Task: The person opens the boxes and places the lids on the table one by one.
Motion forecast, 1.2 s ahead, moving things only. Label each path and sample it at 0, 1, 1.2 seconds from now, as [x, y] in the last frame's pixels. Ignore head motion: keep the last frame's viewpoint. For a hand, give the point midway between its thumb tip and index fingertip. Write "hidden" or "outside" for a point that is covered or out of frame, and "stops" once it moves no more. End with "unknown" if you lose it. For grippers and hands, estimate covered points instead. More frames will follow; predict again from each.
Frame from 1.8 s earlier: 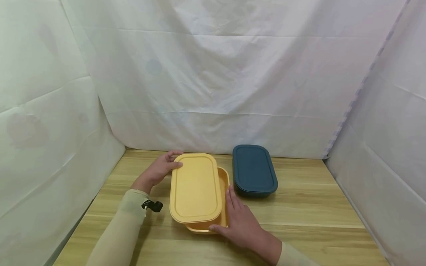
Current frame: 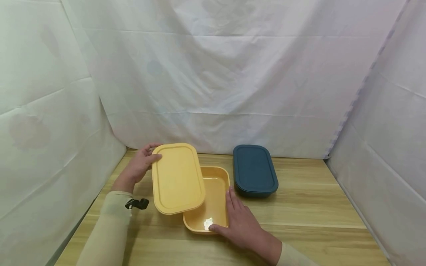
yellow plastic lid: [178, 178] [168, 169] [168, 167]
left hand: [162, 151] [148, 145] [146, 144]

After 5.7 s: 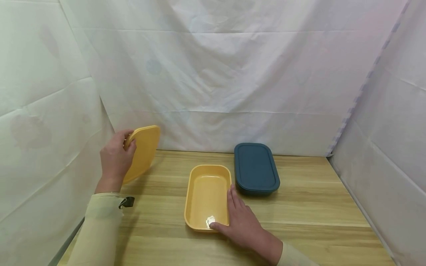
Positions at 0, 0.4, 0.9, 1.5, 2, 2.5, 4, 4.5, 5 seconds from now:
left hand: [130, 136] [133, 137] [137, 140] [139, 143] [140, 145] [141, 147] [152, 158] [156, 163] [159, 167]

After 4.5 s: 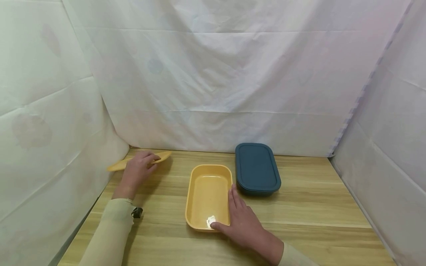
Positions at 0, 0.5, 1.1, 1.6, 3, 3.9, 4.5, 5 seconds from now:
yellow plastic lid: [138, 160] [140, 161] [141, 162] [142, 162] [143, 165] stops
left hand: [157, 163] [160, 167] [162, 169] [163, 170] [165, 175] [166, 178] [166, 180] [166, 182]

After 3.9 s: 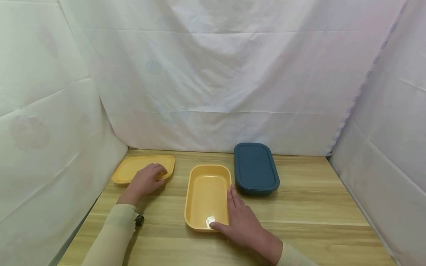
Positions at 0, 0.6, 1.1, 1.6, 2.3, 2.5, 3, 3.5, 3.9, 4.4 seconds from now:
left hand: [165, 179] [165, 180] [165, 183] [164, 184] [166, 184] [173, 179] [189, 172] [192, 170] stops

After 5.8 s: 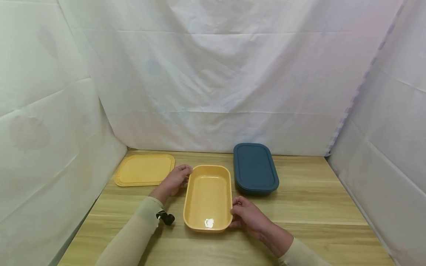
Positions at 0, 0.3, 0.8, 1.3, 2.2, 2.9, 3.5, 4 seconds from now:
yellow plastic box: [208, 198] [208, 197] [208, 194] [206, 189] [204, 182] [200, 175] [197, 171] [195, 168]
left hand: [193, 172] [193, 171] [192, 167] [191, 165] [189, 160] [184, 155] [181, 153] [178, 150]
right hand: [231, 210] [231, 209] [230, 205] [229, 199] [227, 191] [223, 182] [218, 177] [215, 175]

